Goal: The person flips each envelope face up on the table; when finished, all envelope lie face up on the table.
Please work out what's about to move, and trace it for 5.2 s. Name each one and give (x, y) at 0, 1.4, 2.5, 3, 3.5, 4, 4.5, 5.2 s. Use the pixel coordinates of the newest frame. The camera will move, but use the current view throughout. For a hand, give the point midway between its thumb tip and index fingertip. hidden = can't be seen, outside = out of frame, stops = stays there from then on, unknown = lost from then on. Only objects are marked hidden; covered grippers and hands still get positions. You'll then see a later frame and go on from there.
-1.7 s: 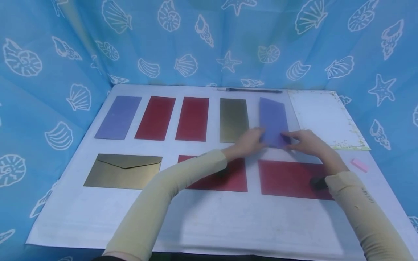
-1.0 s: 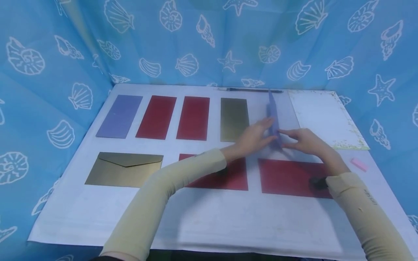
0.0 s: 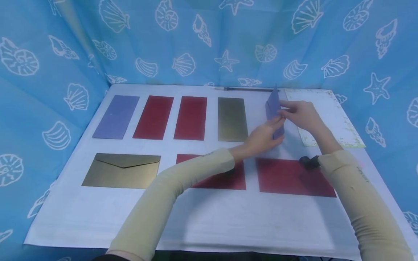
purple envelope: (274, 116) (272, 124) stops
left hand: (284, 127) (279, 144) (267, 147) (259, 148) (260, 147) (253, 143) (238, 137) (222, 137)
right hand: (280, 108) (286, 122) (284, 134) (275, 146) (276, 143) (273, 141) (262, 134) (245, 129)

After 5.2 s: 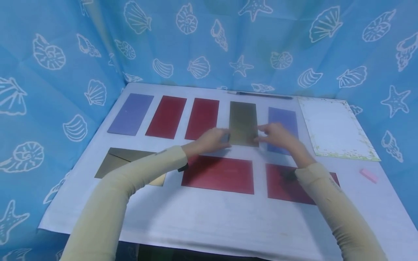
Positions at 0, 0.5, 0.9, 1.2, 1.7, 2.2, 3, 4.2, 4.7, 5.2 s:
left hand: (234, 140) (235, 138) (236, 138) (235, 137) (236, 136) (237, 125) (250, 124) (256, 137) (255, 144) (254, 143)
right hand: (257, 134) (252, 138) (251, 140) (252, 139) (253, 139) (252, 136) (250, 130) (256, 121) (256, 128) (257, 130)

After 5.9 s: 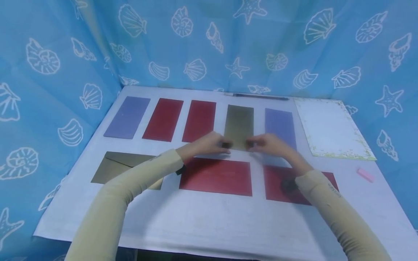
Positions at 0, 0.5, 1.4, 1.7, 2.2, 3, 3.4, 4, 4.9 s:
red envelope: (199, 121) (199, 121) (198, 121) (198, 121) (197, 118) (199, 115) (205, 113) (204, 113) (202, 126)
left hand: (234, 149) (213, 139) (191, 139) (191, 136) (191, 127) (198, 122) (204, 127) (206, 127) (209, 140)
right hand: (249, 144) (237, 135) (208, 137) (208, 138) (207, 137) (209, 116) (207, 105) (209, 106) (214, 128)

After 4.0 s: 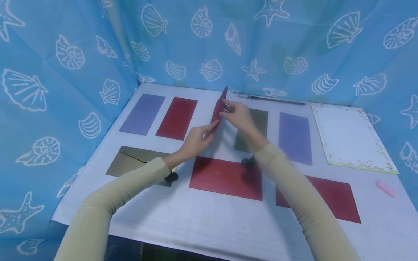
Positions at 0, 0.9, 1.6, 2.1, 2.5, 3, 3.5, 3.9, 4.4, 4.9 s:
red envelope: (219, 114) (215, 127) stops
left hand: (220, 128) (222, 141) (217, 142) (211, 142) (198, 138) (173, 131) (168, 130) (168, 130) (166, 126) (170, 119)
right hand: (224, 107) (227, 129) (225, 136) (222, 140) (212, 135) (194, 130) (184, 133) stops

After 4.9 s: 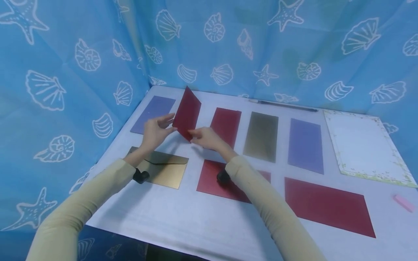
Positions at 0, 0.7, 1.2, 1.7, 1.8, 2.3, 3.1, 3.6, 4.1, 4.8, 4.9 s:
red envelope: (187, 115) (195, 113) (199, 113) (191, 114) (189, 116) (189, 125) stops
left hand: (181, 122) (197, 122) (199, 124) (193, 129) (192, 131) (194, 139) (166, 127) (139, 126) (143, 128) (143, 126) (142, 125)
right hand: (193, 135) (202, 112) (198, 108) (197, 114) (197, 117) (199, 130) (194, 127) (163, 133) (156, 141) stops

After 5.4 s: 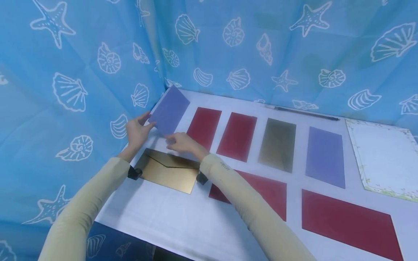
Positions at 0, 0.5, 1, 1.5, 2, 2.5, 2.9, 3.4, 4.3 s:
purple envelope: (170, 112) (179, 111) (185, 111) (173, 113) (170, 121) stops
left hand: (159, 117) (176, 117) (184, 123) (177, 127) (174, 137) (173, 140) (167, 137) (165, 139) (172, 135)
right hand: (171, 140) (184, 108) (186, 109) (181, 114) (180, 128) (177, 136) (176, 140) (173, 147) (185, 135)

